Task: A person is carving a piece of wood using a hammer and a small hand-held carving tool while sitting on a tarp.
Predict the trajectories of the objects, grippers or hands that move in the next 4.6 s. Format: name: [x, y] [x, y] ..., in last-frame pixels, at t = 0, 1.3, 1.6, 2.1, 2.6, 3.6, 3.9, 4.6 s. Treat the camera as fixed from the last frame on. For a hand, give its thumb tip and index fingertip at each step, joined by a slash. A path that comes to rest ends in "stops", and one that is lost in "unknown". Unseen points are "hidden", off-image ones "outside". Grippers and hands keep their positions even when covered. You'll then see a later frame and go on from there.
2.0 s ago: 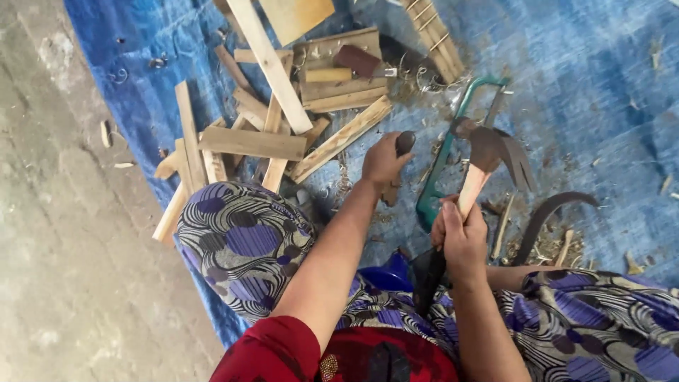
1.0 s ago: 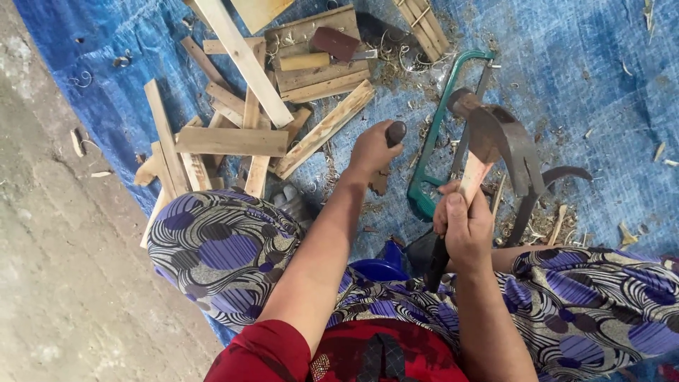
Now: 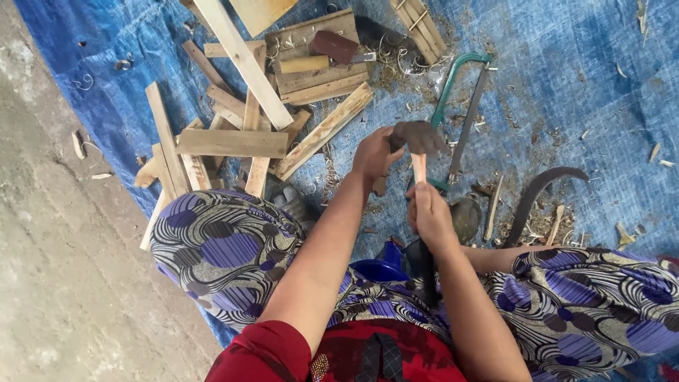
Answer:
claw hammer with wooden handle: [420, 175] [450, 171] [451, 172] [450, 172] [449, 172] [411, 172] [445, 168] [434, 169]
dark-handled carving chisel: [393, 143] [375, 134] [376, 133] [378, 134] [381, 135] [380, 139] [375, 130] [376, 131]
left hand: [406, 149]/[395, 130] [387, 137]/[378, 118] [386, 138]/[381, 121] [389, 139]/[382, 121] [390, 140]/[385, 122] [391, 145]/[384, 128] [385, 138]/[379, 123] [385, 137]/[381, 122]
right hand: [433, 187]/[409, 198] [453, 185]/[424, 189] [454, 186]/[425, 189] [453, 187]/[425, 190] [451, 187]/[424, 191] [416, 181]/[401, 193] [446, 181]/[419, 189] [438, 182]/[413, 188]

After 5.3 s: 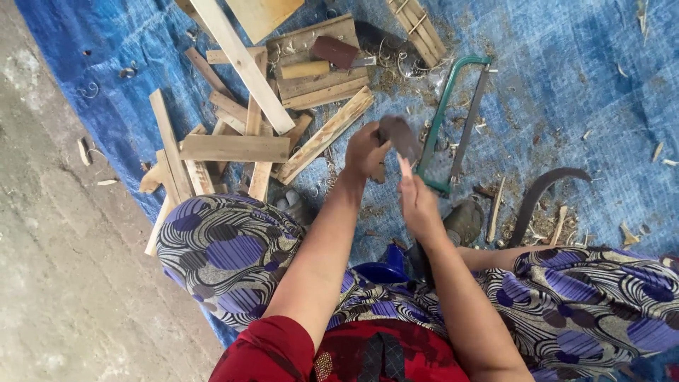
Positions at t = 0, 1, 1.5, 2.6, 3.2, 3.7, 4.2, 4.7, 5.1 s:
claw hammer with wooden handle: [406, 171] [440, 167] [436, 166] [434, 170] [416, 175] [419, 184] [433, 170] [439, 166] [438, 167]
dark-handled carving chisel: [379, 137] [368, 131] [351, 130] [371, 131] [377, 137] [377, 139] [353, 131] [341, 134] [349, 135]
left hand: [395, 140]/[382, 124] [382, 138]/[373, 135] [363, 130]/[350, 130] [383, 140]/[375, 137] [386, 143]/[378, 129] [387, 147]/[376, 135] [367, 137]/[355, 139] [353, 133]/[339, 136] [361, 135]/[345, 135]
right hand: [412, 185]/[405, 195] [443, 180]/[415, 185] [439, 179]/[414, 185] [437, 183]/[413, 188] [417, 177]/[401, 189] [414, 191]/[404, 192] [437, 184]/[409, 193] [444, 182]/[415, 189] [442, 183]/[414, 189]

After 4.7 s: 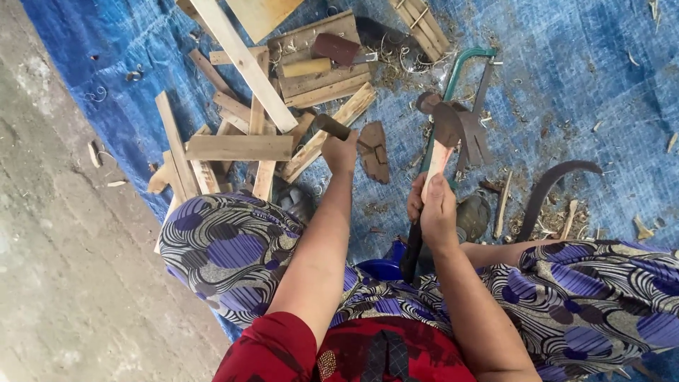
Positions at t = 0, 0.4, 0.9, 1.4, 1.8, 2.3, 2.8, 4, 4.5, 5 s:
claw hammer with wooden handle: [438, 161] [436, 162] [429, 164] [420, 195] [427, 183] [424, 178] [415, 167] [427, 162] stops
dark-handled carving chisel: [342, 132] [350, 132] [353, 135] [374, 139] [373, 143] [376, 139] [374, 140] [384, 131] [363, 133] [367, 135]
left hand: [353, 130]/[340, 133] [362, 132]/[346, 132] [367, 135]/[357, 137] [384, 143]/[375, 145] [385, 145]/[374, 146] [386, 143]/[377, 145] [387, 141]/[380, 128] [395, 137]/[387, 134] [377, 139]/[371, 139] [382, 138]/[374, 138]
right hand: [443, 177]/[414, 185] [441, 178]/[413, 185] [434, 176]/[408, 189] [404, 196]/[402, 176] [419, 186]/[405, 193] [416, 190]/[402, 185] [418, 175]/[403, 187] [430, 173]/[409, 184] stops

